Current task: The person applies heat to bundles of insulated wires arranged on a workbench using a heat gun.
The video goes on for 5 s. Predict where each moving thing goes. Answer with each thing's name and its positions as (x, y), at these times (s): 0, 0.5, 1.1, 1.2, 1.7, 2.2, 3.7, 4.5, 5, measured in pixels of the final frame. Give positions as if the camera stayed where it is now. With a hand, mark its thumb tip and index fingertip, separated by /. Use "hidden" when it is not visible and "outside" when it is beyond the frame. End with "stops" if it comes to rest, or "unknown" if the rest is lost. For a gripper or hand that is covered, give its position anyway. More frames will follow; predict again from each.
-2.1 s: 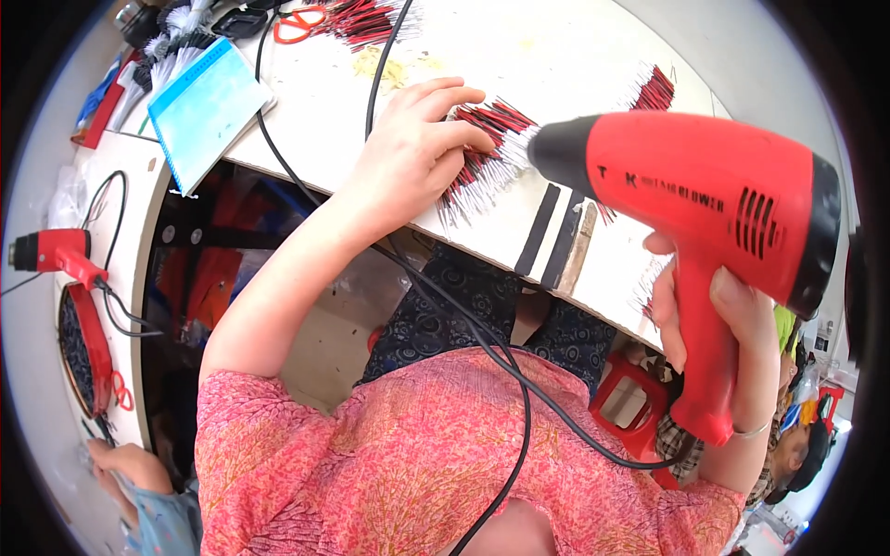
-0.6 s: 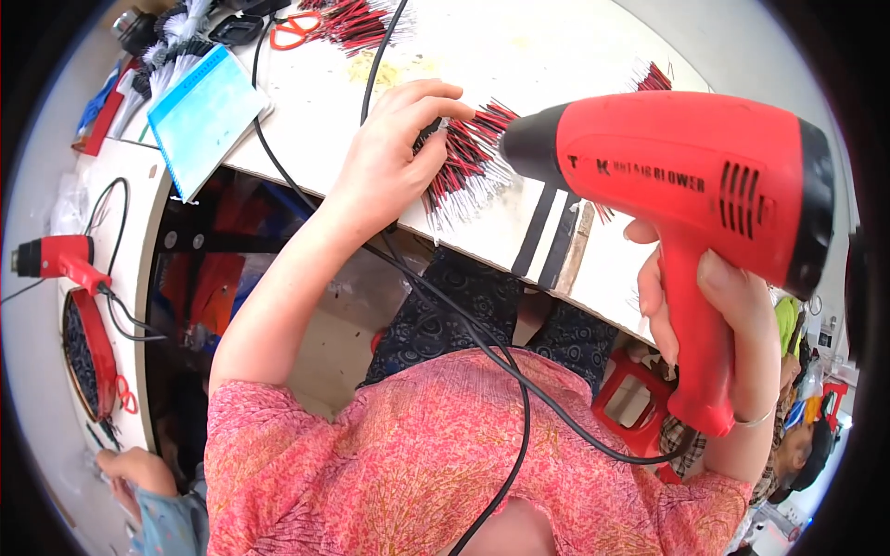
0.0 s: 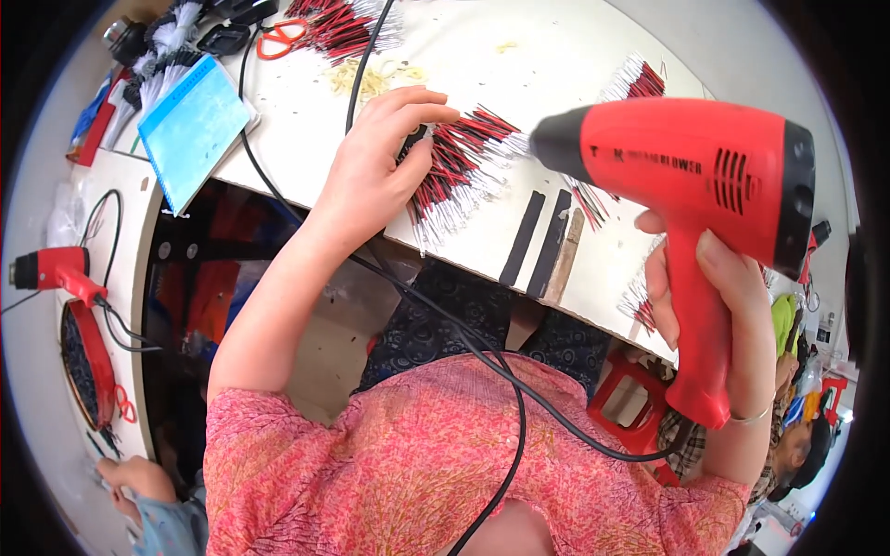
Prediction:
red heat gun: (684, 170) (672, 150) (691, 157) (685, 155) (748, 213) (743, 294) (657, 233) (657, 232) (617, 312)
left hand: (419, 139)/(450, 118) (419, 140)/(445, 117) (415, 141)/(442, 117) (415, 141)/(442, 117) (449, 115)/(469, 89) (459, 47)/(473, 37) (390, 108)/(401, 70) stops
right hand: (698, 227)/(651, 222) (694, 204)/(645, 207) (705, 206)/(657, 213) (704, 204)/(653, 211) (766, 275)/(706, 246) (750, 354)/(710, 299) (679, 303)/(628, 260) (693, 299)/(639, 259) (630, 414)/(584, 336)

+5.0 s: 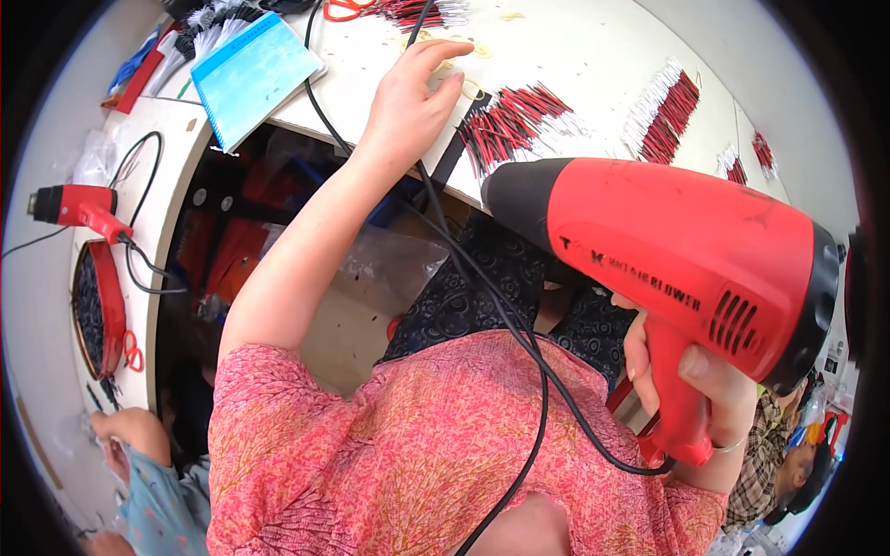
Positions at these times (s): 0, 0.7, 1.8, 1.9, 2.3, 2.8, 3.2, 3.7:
red heat gun: (667, 264) (776, 290) (777, 320) (777, 315) (776, 318) (775, 324) (772, 289) (746, 202)
bundle of red and black wires with white tips: (651, 139) (651, 139) (661, 138) (655, 131) (652, 121) (657, 116) (608, 53) (569, 65)
left hand: (458, 76)/(467, 48) (449, 75)/(458, 45) (641, 136)/(663, 126) (641, 136)/(661, 126) (639, 129)/(648, 121) (643, 121)/(649, 117) (610, 45)/(610, 40) (544, 58)/(569, 44)
right hand: (690, 347)/(631, 298) (785, 358)/(744, 293) (773, 376)/(753, 311) (772, 371)/(749, 306) (770, 372)/(746, 310) (769, 376)/(747, 317) (767, 347)/(741, 292) (762, 255)/(715, 216)

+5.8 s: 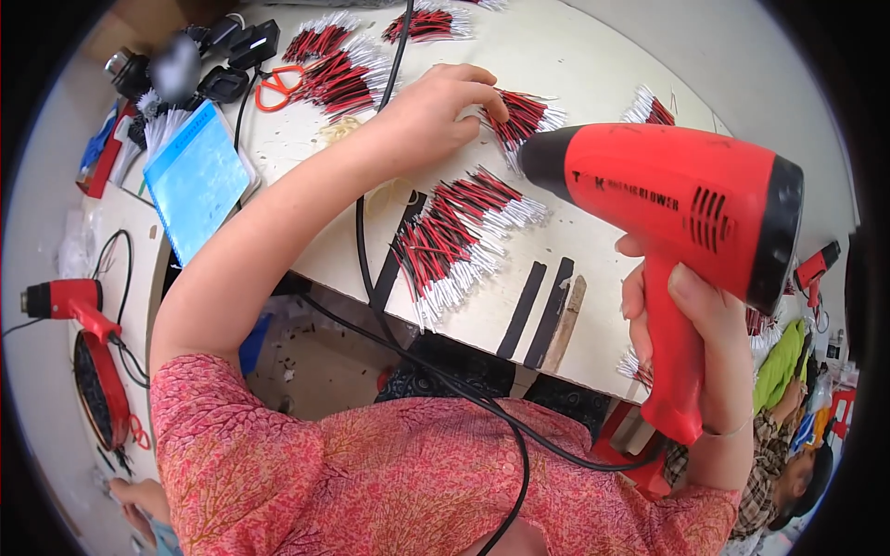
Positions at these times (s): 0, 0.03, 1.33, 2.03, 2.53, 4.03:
red heat gun: (667, 195) (666, 195) (682, 187) (685, 174) (694, 179) (689, 145)
left hand: (465, 120)/(485, 126) (467, 120)/(488, 126) (471, 109)/(497, 101) (487, 119)/(519, 110) (477, 111)/(508, 98) (486, 120)/(512, 116)
right hand: (674, 260)/(634, 242) (673, 260)/(630, 242) (690, 244)/(650, 233) (692, 224)/(656, 219) (698, 227)/(659, 222) (697, 189)/(658, 201)

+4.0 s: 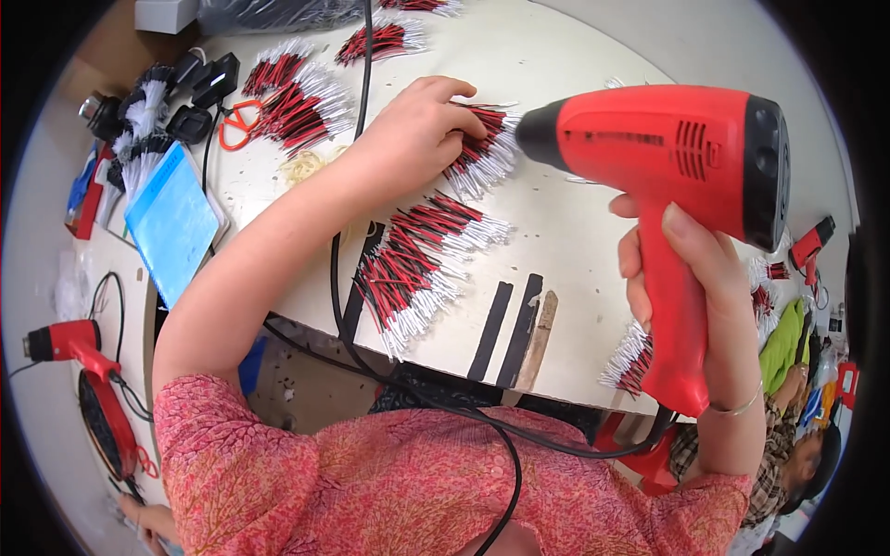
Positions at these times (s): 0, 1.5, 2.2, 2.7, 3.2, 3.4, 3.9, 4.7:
red heat gun: (659, 146) (639, 110) (624, 77) (628, 71) (637, 76) (651, 86) (635, 69) (651, 186)
left hand: (448, 134)/(476, 127) (454, 123)/(484, 106) (458, 122)/(480, 116) (453, 120)/(470, 118) (451, 120)/(466, 115) (439, 115)/(458, 110) (422, 111)/(442, 102) (407, 116)/(426, 104)
right hand: (668, 198)/(628, 210) (656, 150)/(619, 177) (640, 110)/(609, 149) (640, 95)/(609, 135) (643, 106)/(617, 140) (659, 112)/(625, 144) (637, 91)/(609, 125) (674, 241)/(619, 261)

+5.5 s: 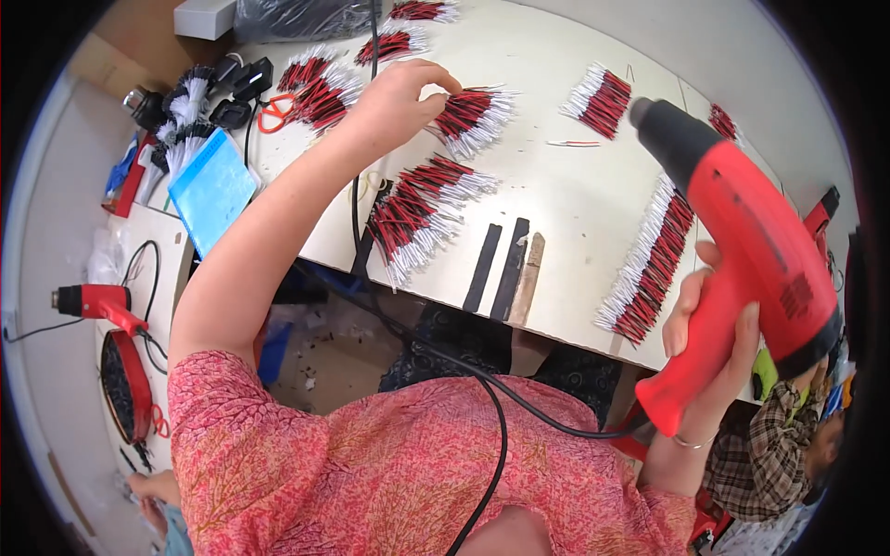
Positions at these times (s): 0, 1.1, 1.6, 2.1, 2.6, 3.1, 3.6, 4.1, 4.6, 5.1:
red heat gun: (744, 236) (765, 300) (764, 281) (759, 275) (757, 271) (755, 265) (757, 261) (744, 223) (662, 89) (615, 50)
bundle of red and black wires with white tips: (598, 100) (598, 100) (598, 100) (598, 100) (590, 97) (595, 97) (581, 64) (531, 67) stops
left hand: (442, 97)/(453, 90) (607, 83)/(612, 73) (609, 63)/(619, 69) (606, 95)/(599, 66) (591, 111)/(588, 96) (588, 95)/(590, 96) (586, 61)/(576, 60) (525, 58)/(527, 58) (502, 66)/(505, 39) (497, 62)/(505, 48)
right hand: (755, 294)/(700, 243) (752, 352)/(725, 292) (752, 336)/(728, 278) (754, 331)/(729, 277) (752, 327)/(725, 273) (753, 320)/(724, 270) (752, 317)/(722, 268) (758, 279)/(718, 240) (671, 118)/(638, 130) (619, 69)/(605, 104)

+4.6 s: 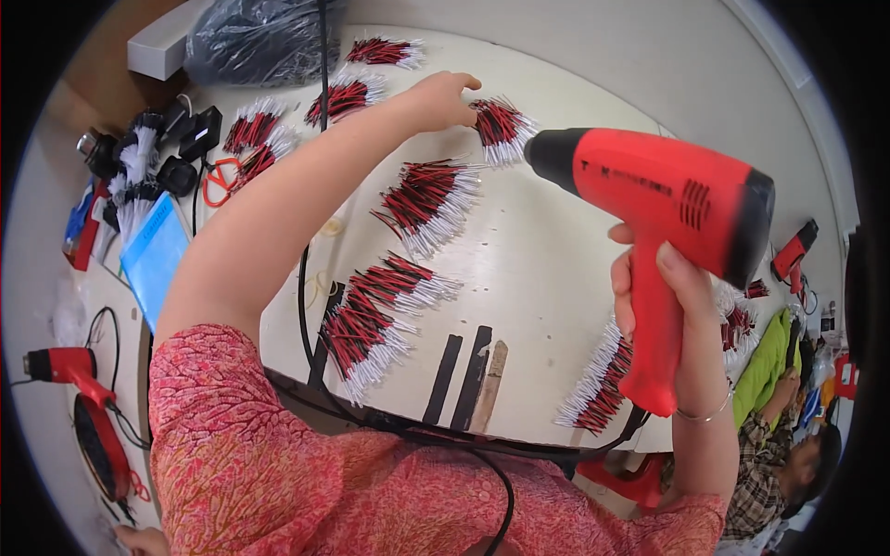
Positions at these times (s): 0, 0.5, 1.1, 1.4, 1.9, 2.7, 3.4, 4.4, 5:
red heat gun: (661, 192) (614, 143) (601, 140) (594, 130) (602, 124) (617, 118) (617, 116) (643, 136) (636, 140)
left hand: (469, 121)/(476, 86) (464, 118)/(474, 99) (459, 114)/(470, 99) (465, 117)/(472, 102) (461, 117)/(472, 104) (468, 120)/(485, 110) (467, 118)/(479, 114) (473, 139)/(483, 131) (470, 129)/(491, 126)
right hand: (667, 238)/(623, 233) (619, 177)/(590, 204) (609, 170)/(582, 205) (609, 157)/(586, 200) (616, 151)/(588, 191) (628, 147)/(606, 186) (629, 150)/(606, 188) (652, 161)/(624, 196) (645, 167)/(619, 199)

